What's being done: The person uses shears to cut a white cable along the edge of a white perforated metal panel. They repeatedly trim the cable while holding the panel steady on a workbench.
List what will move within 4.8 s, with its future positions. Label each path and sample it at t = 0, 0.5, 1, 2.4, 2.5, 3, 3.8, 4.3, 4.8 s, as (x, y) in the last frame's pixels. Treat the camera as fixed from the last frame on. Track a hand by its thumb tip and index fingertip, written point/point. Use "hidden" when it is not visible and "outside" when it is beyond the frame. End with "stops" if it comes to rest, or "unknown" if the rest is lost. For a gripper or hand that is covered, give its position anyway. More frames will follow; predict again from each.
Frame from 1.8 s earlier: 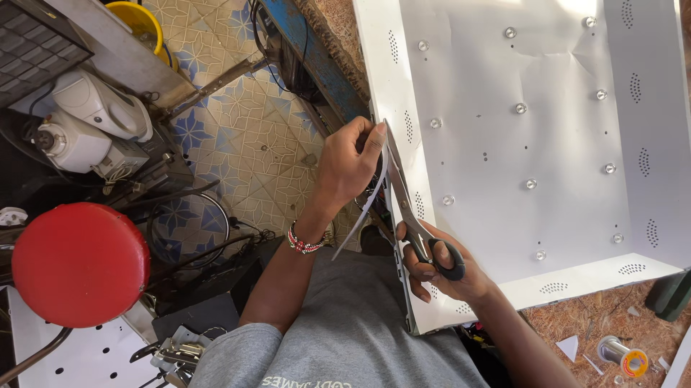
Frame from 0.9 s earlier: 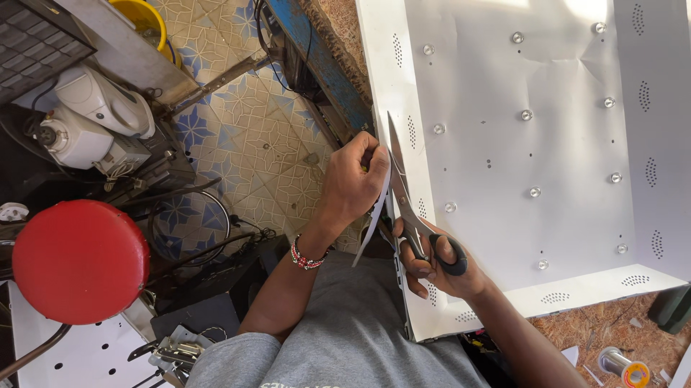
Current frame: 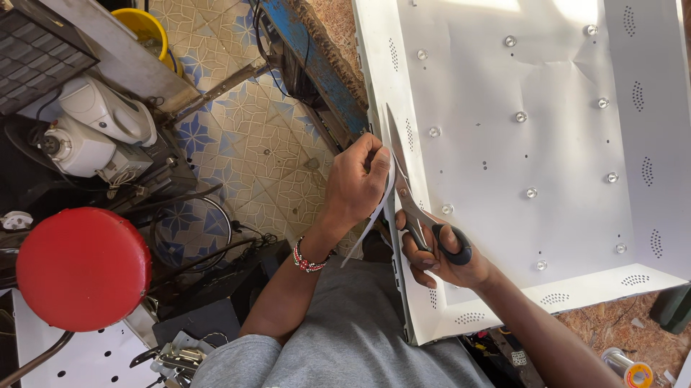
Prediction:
black-handled scissors: (409, 205) (408, 199) (403, 193) (407, 224) (409, 223) (409, 205) (398, 187) stops
left hand: (381, 148)/(384, 165) (380, 145)/(383, 162) (375, 139)/(378, 157) (371, 129)/(361, 137) (364, 125)/(362, 138) (373, 131)/(376, 148) (368, 135)/(375, 150) stops
right hand: (453, 230)/(395, 226) (446, 220)/(390, 214) (440, 213)/(387, 211) (442, 250)/(390, 238) (445, 249)/(391, 236) (456, 224)/(393, 222) (435, 200)/(381, 201) (437, 195)/(379, 197) (427, 201)/(382, 200)

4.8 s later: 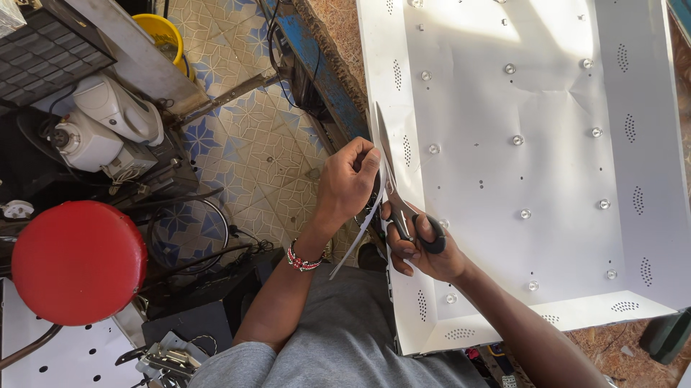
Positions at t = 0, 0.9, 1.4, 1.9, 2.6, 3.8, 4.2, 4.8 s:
black-handled scissors: (394, 198) (391, 204) (400, 224) (390, 188) (383, 162) (386, 161) (388, 164) (384, 151)
thin white strip: (374, 208) (367, 127) (362, 126) (365, 125) (364, 126) (364, 161) (364, 158) (355, 157)
left hand: (371, 150)/(377, 165) (363, 134)/(363, 135) (355, 135)/(357, 133) (357, 133)/(357, 135) (357, 136)/(355, 137) (363, 107)/(364, 118) stops
right hand: (424, 216)/(380, 212) (422, 222)/(376, 218) (433, 248)/(382, 239) (413, 198)/(371, 198) (407, 169)/(369, 179) (416, 165)/(373, 176) (408, 172)/(374, 177) (409, 156)/(370, 166)

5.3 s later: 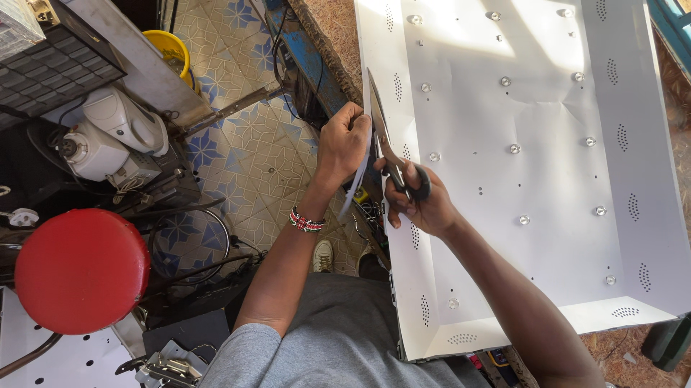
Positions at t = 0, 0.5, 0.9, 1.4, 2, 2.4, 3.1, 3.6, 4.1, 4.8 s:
black-handled scissors: (390, 157) (384, 137) (382, 125) (381, 117) (379, 94) (381, 77) (384, 74) (441, 152) (464, 191) (372, 140)
thin white strip: (364, 160) (366, 148) (366, 141) (365, 136) (363, 128) (361, 119) (343, 116) (340, 129) (347, 107) (324, 60)
left hand: (358, 115)/(366, 126) (361, 118)/(366, 127) (363, 119)/(369, 130) (361, 119)/(365, 127) (353, 117)/(362, 128) (352, 117)/(361, 129) (338, 118)/(345, 125) (378, 68)/(366, 83) (360, 51)/(349, 68) (370, 20)/(354, 36)
right hand: (407, 165)/(376, 165) (402, 138)/(394, 166) (404, 122)/(388, 148) (398, 117)/(380, 137) (397, 93)/(367, 107) (402, 72)/(365, 88) (414, 66)/(368, 86) (477, 168)/(423, 170) (500, 215)/(442, 203) (404, 155)/(354, 161)

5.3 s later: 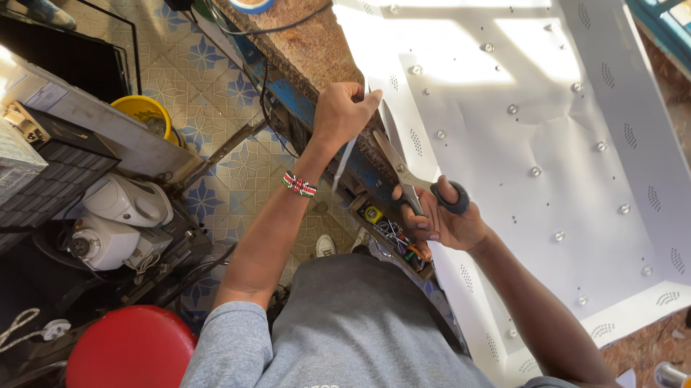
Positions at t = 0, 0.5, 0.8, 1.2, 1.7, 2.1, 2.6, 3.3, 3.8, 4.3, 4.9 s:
thin white strip: (351, 143) (369, 83) (368, 81) (365, 82) (368, 103) (369, 107) (375, 118) (374, 115) (374, 116) (366, 111) (346, 118)
left hand: (371, 94)/(368, 110) (379, 92)/(377, 107) (381, 95)/(375, 108) (379, 96)/(367, 109) (384, 103)/(359, 125) (383, 113)/(363, 131) (386, 123)/(369, 140) (383, 118)/(374, 135) (385, 119)/(369, 134) (379, 118)/(360, 121) (420, 140)/(411, 148)
right hand: (444, 176)/(393, 196) (457, 171)/(400, 195) (452, 176)/(398, 193) (446, 178)/(396, 193) (443, 183)/(399, 201) (443, 184)/(397, 200) (443, 184)/(398, 199) (445, 180)/(394, 195) (441, 185)/(397, 201) stops

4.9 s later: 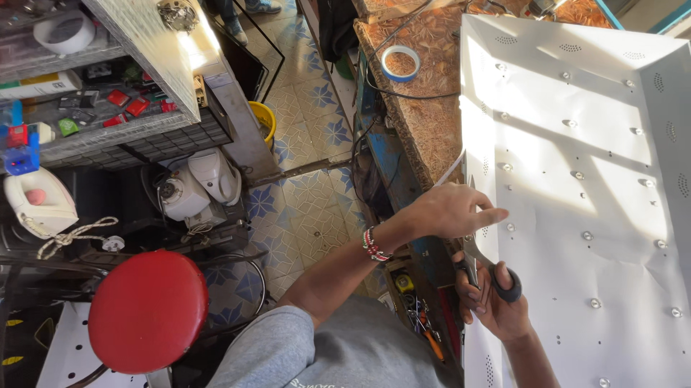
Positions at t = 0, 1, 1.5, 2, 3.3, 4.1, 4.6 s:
black-handled scissors: (471, 248) (471, 249) (472, 247) (472, 247) (485, 251) (487, 259) (482, 255)
thin white strip: (447, 175) (456, 166) (457, 166) (458, 169) (439, 202) (451, 204) (451, 204)
left hand: (506, 212)/(490, 221) (458, 185)/(458, 183) (468, 166)/(456, 170) (469, 173)/(454, 181) (473, 173)/(467, 180) (478, 177)/(468, 191) (478, 176)/(469, 189)
right hand: (501, 263)/(456, 263) (500, 265)/(456, 260) (500, 265)/(454, 261) (498, 266)/(455, 260) (526, 269)/(465, 263) (527, 280)/(468, 268) (521, 277)/(465, 267)

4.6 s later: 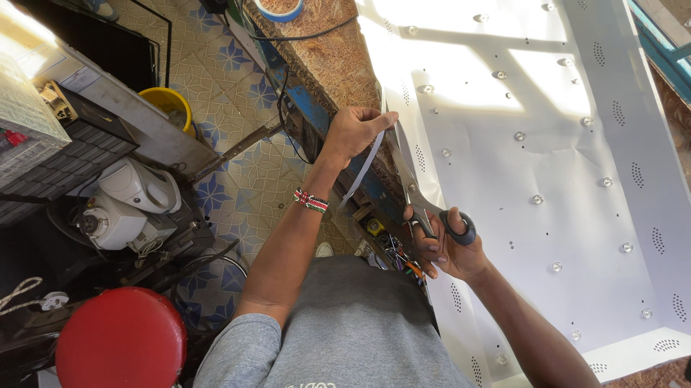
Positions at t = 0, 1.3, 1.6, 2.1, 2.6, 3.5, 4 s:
black-handled scissors: (416, 197) (431, 235) (450, 243) (470, 271) (497, 353) outside outside
thin white strip: (374, 151) (371, 129) (371, 146) (367, 161) (352, 152) (322, 121) (340, 132)
left hand: (392, 113)/(388, 128) (390, 124)/(368, 142) (386, 132)/(373, 150) (392, 137)/(384, 144) (401, 152)/(394, 144) (384, 179)/(376, 163) (385, 250)/(383, 240)
right hand: (456, 208)/(403, 213) (468, 248)/(414, 247) (487, 264)/(430, 258) (504, 296)/(443, 275) outside/(462, 360) outside outside

